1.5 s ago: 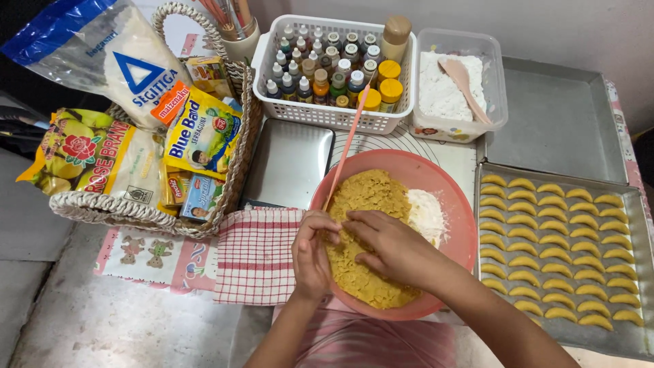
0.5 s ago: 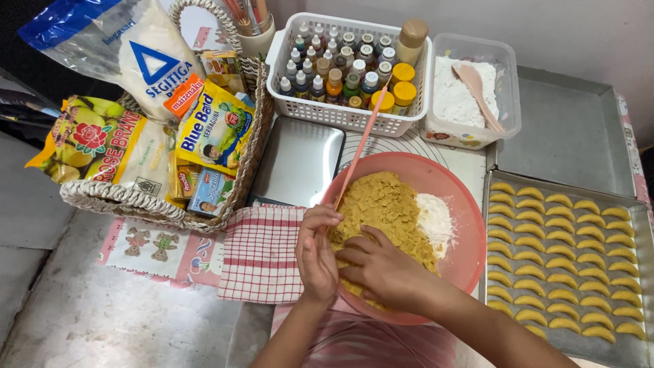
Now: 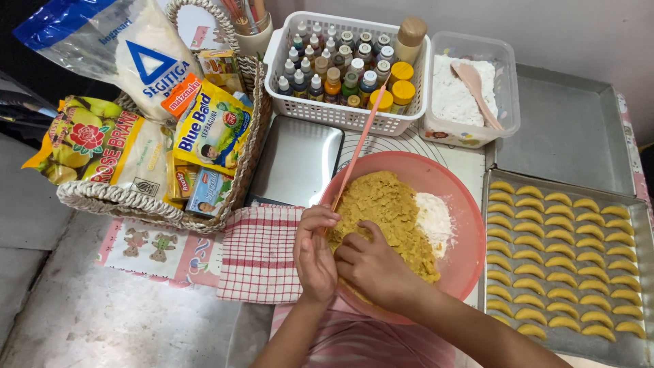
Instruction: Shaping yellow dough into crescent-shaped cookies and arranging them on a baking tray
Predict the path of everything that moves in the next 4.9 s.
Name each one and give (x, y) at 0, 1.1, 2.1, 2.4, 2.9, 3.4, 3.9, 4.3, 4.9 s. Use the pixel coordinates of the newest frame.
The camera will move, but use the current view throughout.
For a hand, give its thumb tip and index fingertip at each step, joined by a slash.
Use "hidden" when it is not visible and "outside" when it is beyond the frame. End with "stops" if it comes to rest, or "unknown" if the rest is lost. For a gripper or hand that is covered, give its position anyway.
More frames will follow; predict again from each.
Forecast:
small yellow dough piece: hidden hidden hidden (352, 231) (366, 239) (375, 236) (369, 223) (380, 222) (389, 231)
right hand: (340, 267)/(341, 270) (361, 262)/(343, 250) (340, 264)/(342, 263) (354, 241)/(346, 228) (373, 222)/(351, 225) (372, 225)/(355, 225) (377, 235)/(356, 210) (380, 225)/(364, 214) (396, 204)/(379, 225)

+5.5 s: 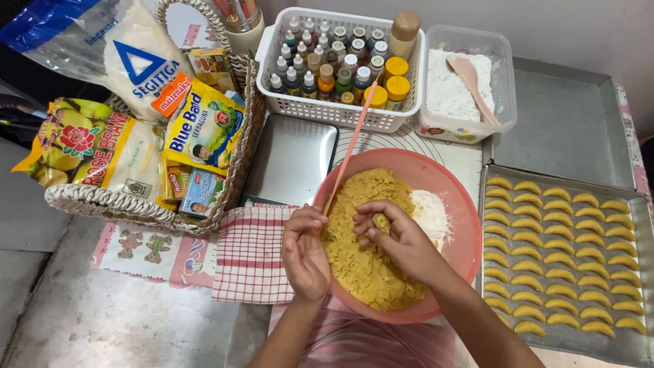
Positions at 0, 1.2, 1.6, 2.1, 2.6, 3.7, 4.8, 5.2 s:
small yellow dough piece: (381, 222) hidden (387, 217) (379, 245) (370, 274) hidden (371, 274) (377, 275)
left hand: (290, 240)/(317, 229) (290, 239)/(317, 228) (308, 238)/(326, 222) (338, 233)/(370, 219) (349, 252)/(376, 231) (362, 238)/(389, 208) (348, 238)/(380, 224) (370, 243)/(381, 227)
right hand: (371, 228)/(358, 210) (429, 183)/(418, 235) (400, 208)/(382, 203) (362, 306)/(347, 244) (377, 284)/(426, 218) (365, 338)/(330, 250) (378, 289)/(379, 275) (384, 284)/(382, 280)

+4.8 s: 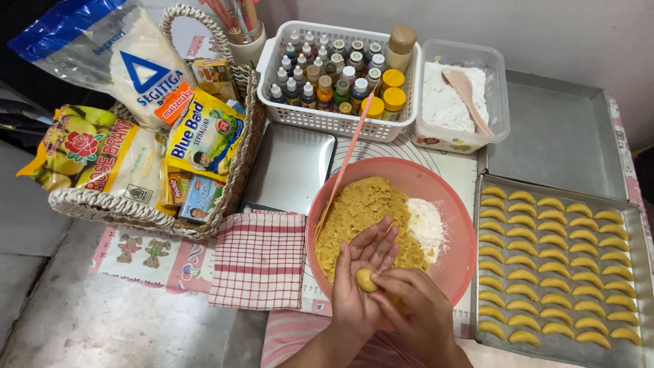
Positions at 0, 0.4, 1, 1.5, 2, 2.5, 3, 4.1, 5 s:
small yellow dough piece: (366, 279) (372, 280) (334, 271) (339, 274) hidden hidden hidden (371, 295) (377, 280)
left hand: (344, 243)/(375, 230) (365, 248)/(376, 233) (312, 243)/(333, 220) (318, 245)/(338, 222) (365, 254)/(403, 233) (347, 251)/(379, 232) (357, 267)/(399, 234) (351, 241)/(393, 219) (352, 235)/(390, 217)
right hand: (373, 294)/(374, 280) (379, 289)/(377, 285) (404, 277)/(386, 261) (402, 300)/(378, 277) (324, 341)/(288, 298) (321, 333)/(290, 279) (333, 363)/(294, 289) (388, 297)/(348, 221) (426, 275)/(399, 189)

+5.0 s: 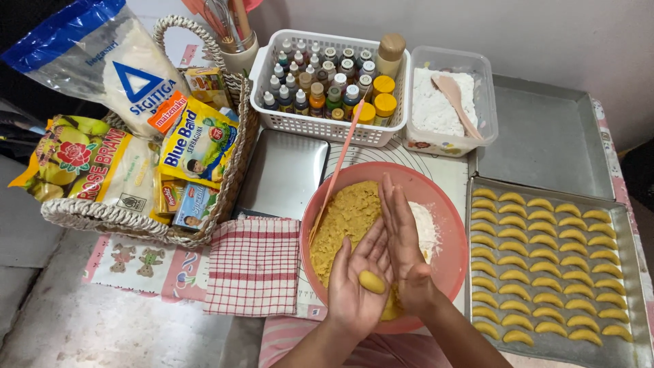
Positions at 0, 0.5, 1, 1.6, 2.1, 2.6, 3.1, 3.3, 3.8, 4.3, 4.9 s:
small yellow dough piece: (372, 282) (374, 284) (375, 279) (377, 272) (370, 287) (369, 291) (367, 294) (366, 295) (369, 286) (365, 283) (359, 276)
left hand: (346, 238)/(383, 220) (342, 241)/(382, 220) (361, 242)/(395, 225) (365, 235)/(396, 222) (335, 242)/(381, 214) (335, 248)/(381, 216) (356, 249)/(398, 225) (357, 242)/(398, 224) (352, 239)/(399, 221) (340, 238)/(384, 217) (319, 241)/(358, 211)
right hand: (416, 274)/(390, 192) (434, 286)/(394, 199) (321, 351)/(300, 267) (400, 289)/(364, 205) (410, 330)/(363, 224) (412, 331)/(364, 229) (343, 337)/(313, 246) (395, 285)/(349, 206) (398, 264)/(367, 197) (383, 231)/(370, 201) (357, 305)/(353, 238)

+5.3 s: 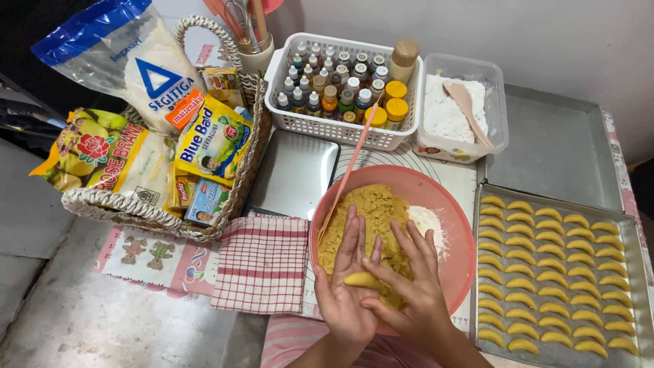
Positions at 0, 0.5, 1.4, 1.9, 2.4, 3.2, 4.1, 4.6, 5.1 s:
small yellow dough piece: (363, 280) (368, 287) (393, 309) (393, 308) (533, 315) (566, 353) stops
left hand: (317, 266)/(357, 222) (320, 289)/(360, 237) (379, 316)/(411, 287) (382, 336)/(411, 287) (373, 283)/(370, 228) (383, 280)/(376, 235) (382, 280)/(379, 241) (375, 278)/(371, 239) (361, 275)/(358, 241)
right hand: (361, 301)/(364, 262) (366, 294)/(365, 276) (384, 305)/(386, 291) (391, 303)/(390, 292) (523, 326)/(524, 304) (559, 360)/(559, 344) (560, 360)/(559, 346) (561, 362)/(565, 347) (600, 362)/(576, 344)

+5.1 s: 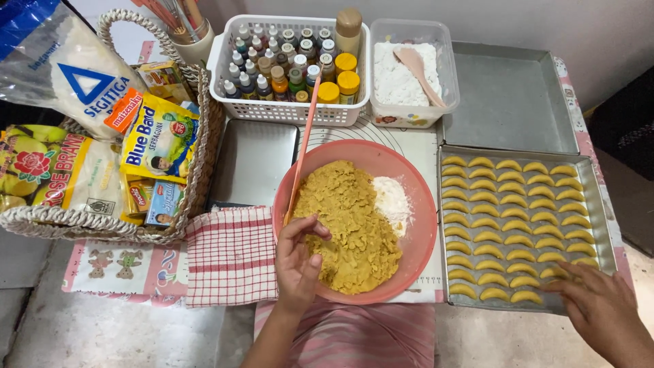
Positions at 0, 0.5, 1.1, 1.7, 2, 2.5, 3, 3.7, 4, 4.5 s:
left hand: (316, 253)/(312, 221) (287, 238)/(287, 206) (266, 227)/(277, 198) (264, 226)/(283, 202) stops
right hand: (567, 300)/(544, 287) (418, 278)/(419, 260) (350, 178)/(338, 168) (346, 185)/(346, 172) (347, 186)/(343, 171) (349, 174)/(348, 175) (351, 165)/(343, 162) (335, 173)/(324, 168) (337, 167)/(325, 163) (345, 165)/(329, 156)

